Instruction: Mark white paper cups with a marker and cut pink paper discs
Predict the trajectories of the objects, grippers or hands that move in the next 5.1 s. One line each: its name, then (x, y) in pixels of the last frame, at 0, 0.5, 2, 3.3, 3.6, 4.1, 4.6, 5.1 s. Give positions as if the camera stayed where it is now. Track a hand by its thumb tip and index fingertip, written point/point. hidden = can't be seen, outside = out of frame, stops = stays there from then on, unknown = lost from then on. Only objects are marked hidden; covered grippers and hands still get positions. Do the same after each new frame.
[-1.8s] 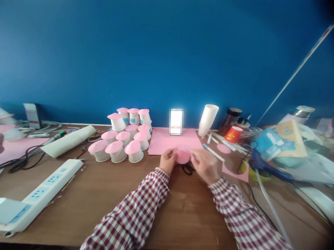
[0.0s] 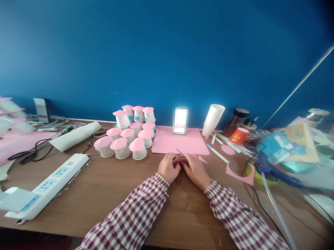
pink paper disc: (180, 160) (179, 158) (197, 148) (227, 152) stops
black-handled scissors: (190, 165) (190, 165) (190, 165) (188, 163) (193, 158) (217, 148) (231, 147) (201, 157)
left hand: (177, 164)/(178, 162) (178, 161)/(178, 158) (181, 156)/(181, 155) (176, 153)/(177, 154) (175, 154)/(177, 154) (186, 156)/(186, 154) (213, 171)/(214, 165) (177, 163)/(177, 150)
right hand: (184, 162)/(180, 157) (186, 160)/(183, 158) (203, 151)/(201, 153) (192, 167)/(190, 164) (196, 161)/(194, 158) (219, 152)/(215, 151) (231, 150)/(227, 148) (203, 162)/(198, 153)

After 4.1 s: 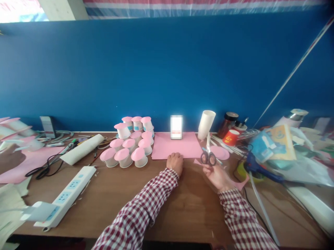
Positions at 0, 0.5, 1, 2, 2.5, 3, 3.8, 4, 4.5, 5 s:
black-handled scissors: (208, 153) (218, 152) (194, 162) (187, 170) stops
left hand: (182, 160)/(183, 158) (207, 173)/(208, 167) (175, 168)/(174, 157) (172, 169)/(168, 157) (172, 169)/(166, 156) (175, 171)/(172, 157) (174, 163)/(172, 152) stops
right hand: (210, 157)/(206, 156) (220, 155)/(217, 153) (197, 166)/(193, 157) (190, 172)/(188, 165) unknown

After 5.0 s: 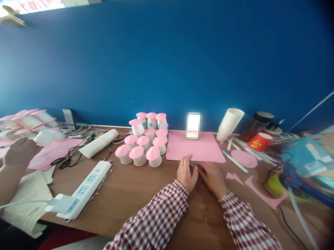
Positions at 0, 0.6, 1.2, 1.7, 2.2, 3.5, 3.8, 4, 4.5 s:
white marker with blue end: (235, 162) (235, 162) (235, 162) (235, 162) (239, 161) (206, 179) (219, 177) (218, 180) (224, 177)
blue marker cap: (224, 153) (224, 153) hidden hidden hidden (193, 165) (180, 160) (200, 167) (206, 168)
left hand: (194, 168)/(193, 155) (197, 172)/(199, 164) (198, 171)/(200, 171) (198, 171)/(202, 168) (198, 172)/(202, 167) (199, 166)/(201, 168) (182, 157)/(184, 158) (203, 169)/(201, 164) (206, 170)/(204, 168)
right hand: (199, 168)/(197, 166) (201, 170)/(197, 166) (227, 165)/(228, 158) (233, 164)/(236, 162) (236, 164)/(237, 162) (202, 173)/(199, 167) (212, 171)/(210, 168) (207, 172)/(208, 165) (211, 168)/(208, 166)

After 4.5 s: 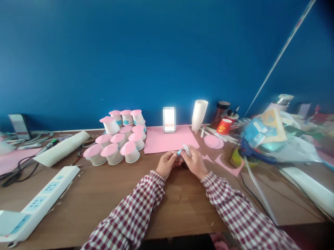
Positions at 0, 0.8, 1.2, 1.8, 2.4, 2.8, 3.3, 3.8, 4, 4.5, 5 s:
white marker with blue end: (187, 150) (202, 142) (201, 144) (202, 148) (201, 146) (202, 142) (190, 147) (185, 144) (184, 146) (182, 148) (182, 150)
blue marker cap: (180, 152) hidden hidden hidden hidden hidden (205, 148) stops
white paper cup with pink disc top: (130, 151) (130, 151) (130, 151) (131, 152) (146, 150) (164, 138) (165, 141) (169, 142) (170, 142) (171, 145) (166, 143)
left hand: (178, 153)/(179, 154) (173, 156)/(173, 155) (134, 161)/(124, 158) (136, 156)/(127, 155) (150, 156)/(139, 152) (165, 142)/(162, 139) (163, 144)/(163, 142) (166, 145)/(167, 142) stops
right hand: (183, 151)/(181, 151) (201, 142)/(200, 140) (197, 144)/(195, 143) (196, 145)/(194, 142) (195, 145)/(194, 140) (196, 144)/(195, 139) (186, 146)/(183, 145) (180, 146)/(178, 144) (180, 148)/(179, 146) (183, 150)/(180, 147) (177, 154)/(180, 145)

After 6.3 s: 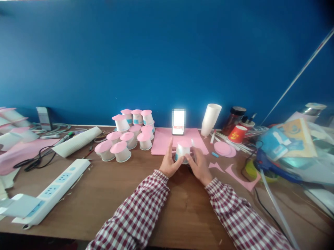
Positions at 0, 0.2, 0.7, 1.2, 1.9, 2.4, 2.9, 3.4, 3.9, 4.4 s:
white marker with blue end: (193, 145) (196, 144) (192, 150) (192, 152) (200, 155) (197, 157) (201, 155) (203, 138) (186, 146) (195, 142)
white paper cup with pink disc top: (182, 153) (182, 150) (179, 147) (176, 146) (174, 145) (174, 146) (176, 148) (171, 146) (167, 145) (168, 144)
left hand: (184, 158)/(173, 139) (180, 153)/(170, 140) (175, 148)/(176, 146) (172, 146)/(175, 144) (172, 147)/(174, 146) (168, 145)/(174, 145) (171, 146)/(176, 146) (163, 142)/(174, 143) (161, 142)/(169, 141) (160, 142)/(171, 141)
right hand: (187, 155)/(189, 148) (192, 153)/(191, 144) (188, 156)/(186, 147) (195, 154)/(191, 144) (193, 154)/(191, 152) (193, 156)/(191, 153) (194, 154)/(194, 150) (202, 136)/(198, 143) (185, 147)/(182, 141) (193, 142)/(191, 138)

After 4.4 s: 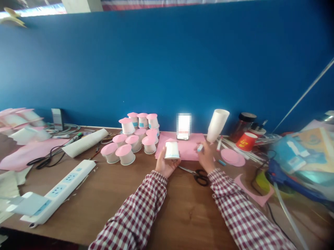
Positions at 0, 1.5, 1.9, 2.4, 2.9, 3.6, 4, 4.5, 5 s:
white paper cup with pink disc top: (172, 149) (180, 142) (180, 142) stops
left hand: (165, 146)/(175, 146) (176, 140)/(180, 140) stops
right hand: (198, 148)/(196, 144) (201, 140)/(198, 142) (197, 142)/(197, 145) (201, 140)/(200, 146) (199, 142)/(197, 144) stops

